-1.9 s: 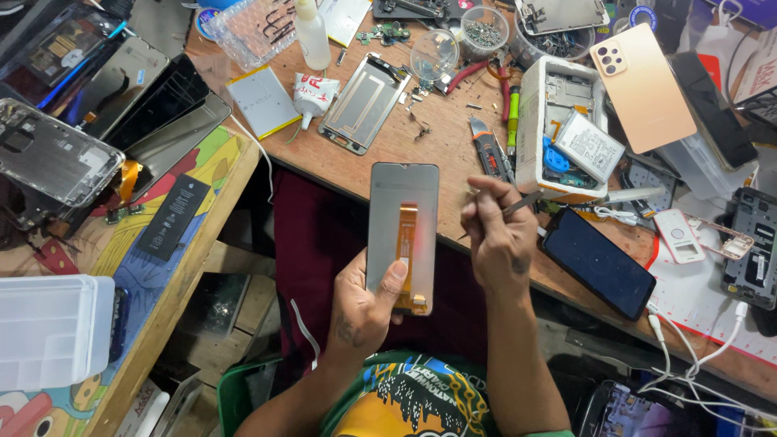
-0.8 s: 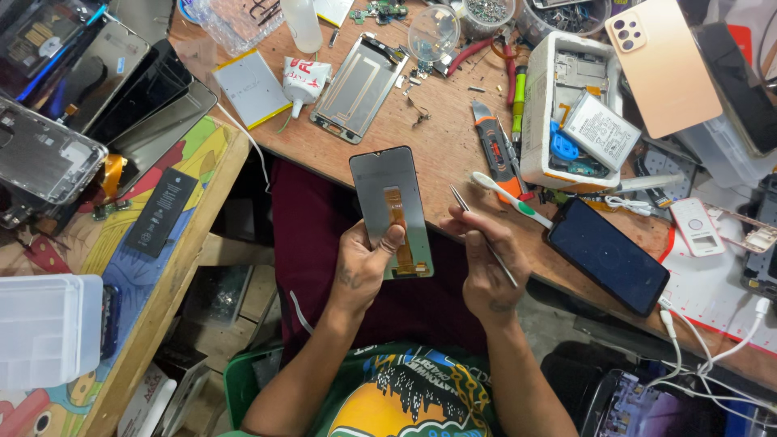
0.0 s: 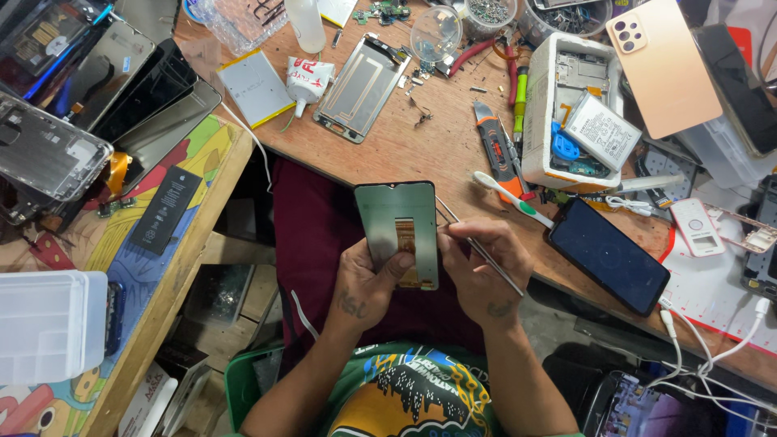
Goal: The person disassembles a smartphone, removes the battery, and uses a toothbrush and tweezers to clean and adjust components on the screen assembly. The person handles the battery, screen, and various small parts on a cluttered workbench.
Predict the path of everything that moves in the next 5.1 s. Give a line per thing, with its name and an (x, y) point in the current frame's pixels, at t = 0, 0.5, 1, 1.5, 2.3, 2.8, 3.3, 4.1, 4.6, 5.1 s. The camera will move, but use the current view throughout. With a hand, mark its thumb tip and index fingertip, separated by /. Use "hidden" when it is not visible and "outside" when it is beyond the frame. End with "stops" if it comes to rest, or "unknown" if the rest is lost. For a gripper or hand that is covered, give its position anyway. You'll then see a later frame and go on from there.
phone screen assembly with orange flex cable: (399, 235) (396, 233) (402, 248) (376, 245) (382, 246) (400, 209) (405, 221) (393, 199) (389, 190) (422, 215)
metal tweezers: (480, 248) (477, 259) (494, 208) (415, 245) (418, 267) (460, 233) (486, 235) (451, 230) (472, 235) (513, 221)
left hand: (409, 255)/(415, 246) (407, 253)/(413, 244) (412, 266)/(417, 259) (369, 249)/(411, 256) (353, 227)/(405, 230) (404, 232)/(407, 207) (402, 230)/(409, 220) (404, 205)/(389, 160) (397, 222)/(393, 153) (405, 240)/(430, 178)
right hand: (444, 238)/(459, 227) (445, 256)/(454, 241) (466, 205)/(476, 192) (375, 287)/(402, 228) (362, 290)/(404, 248) (431, 237)/(447, 211) (461, 226)/(471, 200) (437, 223)/(434, 196) (454, 222)/(456, 193) (474, 213)/(484, 185)

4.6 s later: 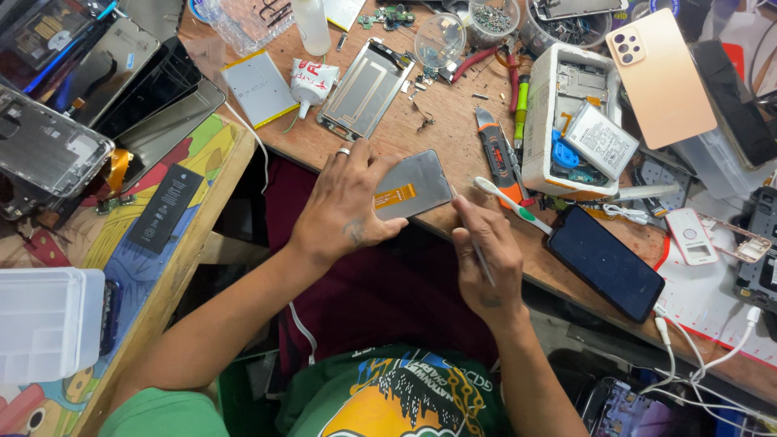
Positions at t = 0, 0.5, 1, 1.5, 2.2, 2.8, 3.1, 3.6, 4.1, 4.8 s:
phone screen assembly with orange flex cable: (391, 194) (424, 219) (431, 243) (467, 236) (471, 238) (472, 237) (473, 235) (477, 234) stops
metal tweezers: (474, 240) (514, 227) (515, 240) (520, 241) (519, 237) (520, 235) (520, 235) (524, 234) (521, 231) (533, 245)
left hand: (398, 226)/(396, 156) (407, 245)/(434, 183) (439, 223)/(433, 214) (442, 213)/(442, 218) (443, 212)/(438, 224) (439, 217)/(433, 232) (430, 217)/(424, 231) (387, 205)/(397, 211) (437, 230)/(443, 236) (439, 239)/(441, 233)
right hand: (455, 227)/(458, 198) (475, 219)/(486, 190) (482, 228)/(490, 209) (483, 224)/(495, 212) (485, 218)/(491, 202) (487, 218)/(492, 203) (488, 217)/(494, 202) (491, 215)/(495, 199) (497, 214)/(494, 192) (495, 219)/(509, 209)

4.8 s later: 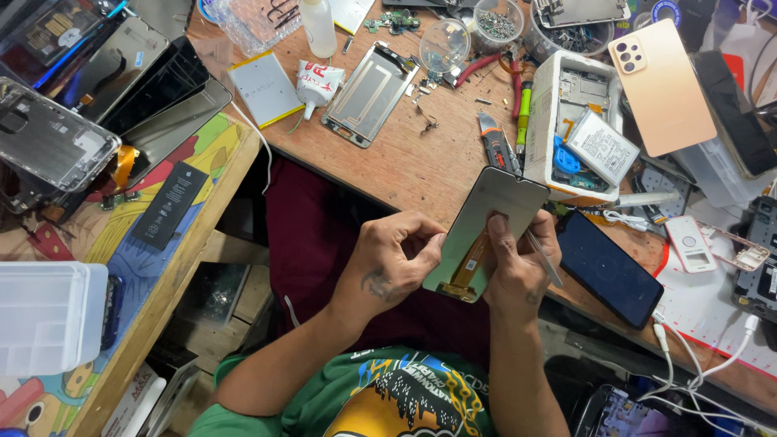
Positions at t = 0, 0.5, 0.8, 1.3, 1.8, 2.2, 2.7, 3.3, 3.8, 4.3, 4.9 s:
phone screen assembly with orange flex cable: (484, 235) (486, 235) (488, 233) (491, 231) (500, 222) (515, 226) (512, 222) (514, 221) (518, 223) (511, 216) (506, 216)
metal tweezers: (535, 246) (534, 257) (536, 254) (543, 245) (549, 232) (557, 261) (558, 246) (561, 238) (560, 255) (555, 233) (551, 230)
left hand: (442, 238)/(445, 232) (444, 241)/(431, 242) (444, 240)/(431, 238) (434, 230)/(428, 228) (449, 244)/(457, 237) (454, 244)/(447, 241) (450, 252)/(438, 249) (456, 246)/(458, 239) (456, 238)/(444, 239) (455, 251)/(445, 239) (450, 235)/(443, 229)
right hand: (498, 220)/(511, 211) (487, 226)/(506, 219) (490, 222)/(506, 217) (505, 214)/(520, 207) (523, 200)/(528, 193) (519, 217)/(534, 214) (524, 206)/(534, 201) (536, 203)/(543, 195) (525, 213)/(539, 211) (531, 200)/(539, 189) (531, 198)/(533, 187)

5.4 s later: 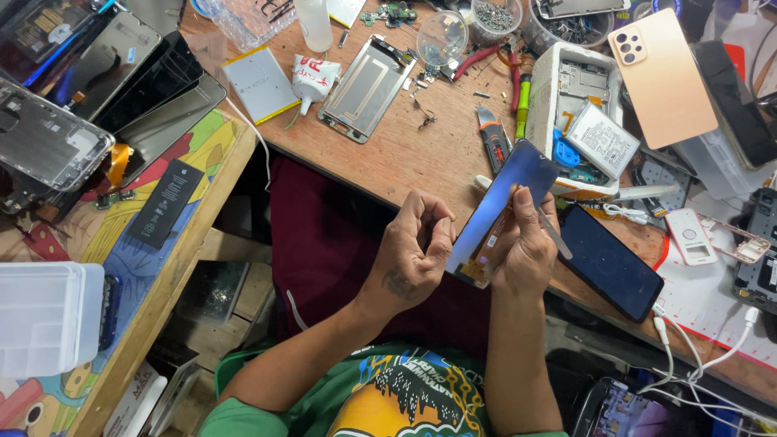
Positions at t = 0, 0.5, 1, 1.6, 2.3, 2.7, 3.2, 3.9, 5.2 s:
phone screen assembly with orange flex cable: (501, 212) (506, 213) (510, 213) (507, 212) (512, 212) (515, 212) (529, 215) (520, 215) (512, 224)
metal tweezers: (548, 225) (550, 224) (560, 233) (556, 228) (557, 225) (554, 224) (575, 237) (564, 228) (557, 254)
left hand: (450, 221)/(447, 219) (439, 226)/(449, 229) (446, 244)/(439, 247) (443, 235)/(429, 244) (419, 226)/(412, 247) (454, 259)/(455, 257) (447, 259)/(445, 259) (441, 236)/(438, 236) (452, 239)/(441, 238)
right hand: (525, 193)/(528, 182) (532, 194)/(530, 185) (537, 199)/(547, 186) (539, 197)/(544, 181) (543, 196)/(540, 183) (546, 194)/(532, 183) (559, 199)/(563, 186) (548, 197)/(549, 181) (519, 213)/(538, 210)

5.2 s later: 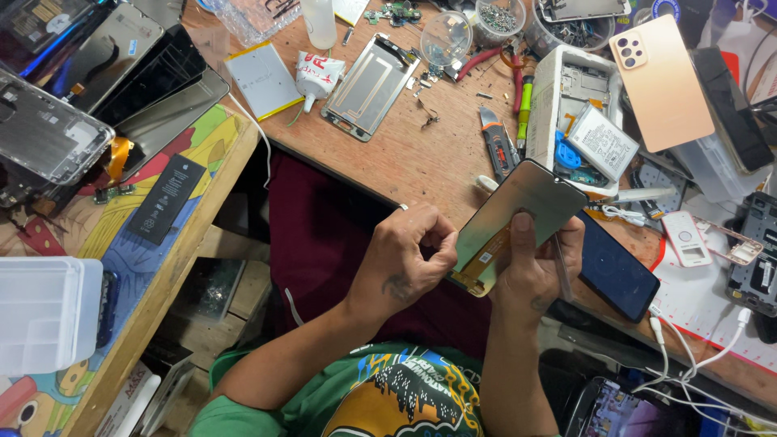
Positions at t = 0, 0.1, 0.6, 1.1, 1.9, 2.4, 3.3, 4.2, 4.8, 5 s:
phone screen assembly with orange flex cable: (515, 226) (517, 225) (509, 221) (502, 225) (498, 229) (485, 233) stops
metal tweezers: (560, 256) (559, 256) (554, 233) (551, 240) (546, 238) (533, 240) (546, 241) (545, 246) (545, 230) (534, 227)
left hand: (456, 240)/(444, 239) (458, 239)/(442, 239) (455, 240)/(448, 234) (472, 226)/(467, 235) (458, 253)/(462, 249) (459, 221)/(446, 249) (454, 241)/(458, 240) (451, 244)/(441, 241) (436, 235)/(433, 234) (457, 230)/(442, 243)
right hand: (523, 215)/(541, 213) (524, 214)/(541, 211) (531, 202)/(535, 195) (524, 209)/(534, 199) (522, 211)/(527, 201) (503, 215)/(509, 202) (513, 213)/(519, 204) (494, 218)/(509, 212) (511, 207)/(514, 196) (506, 209)/(507, 189)

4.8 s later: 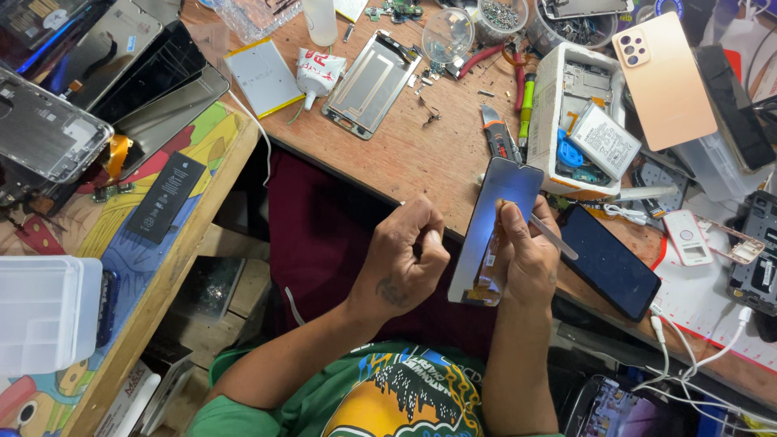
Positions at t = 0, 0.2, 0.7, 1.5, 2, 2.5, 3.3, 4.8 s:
phone screen assembly with orange flex cable: (495, 231) (490, 233) (488, 230) (434, 207) (411, 180) stops
metal tweezers: (544, 229) (532, 226) (541, 239) (528, 233) (513, 248) (488, 246) (492, 277) (485, 263)
left hand: (435, 235)/(432, 234) (455, 230)/(440, 243) (449, 234)/(445, 236) (403, 171)/(396, 162) (435, 129)/(419, 113) (439, 117)/(430, 101) (433, 243)/(441, 201) (453, 238)/(453, 201)
right hand: (510, 207)/(513, 195) (505, 208)/(505, 189) (502, 214)/(512, 204) (488, 226)/(504, 206) (512, 237)/(493, 202) (474, 236)/(483, 226) (481, 261)/(491, 260) (475, 243)/(488, 255)

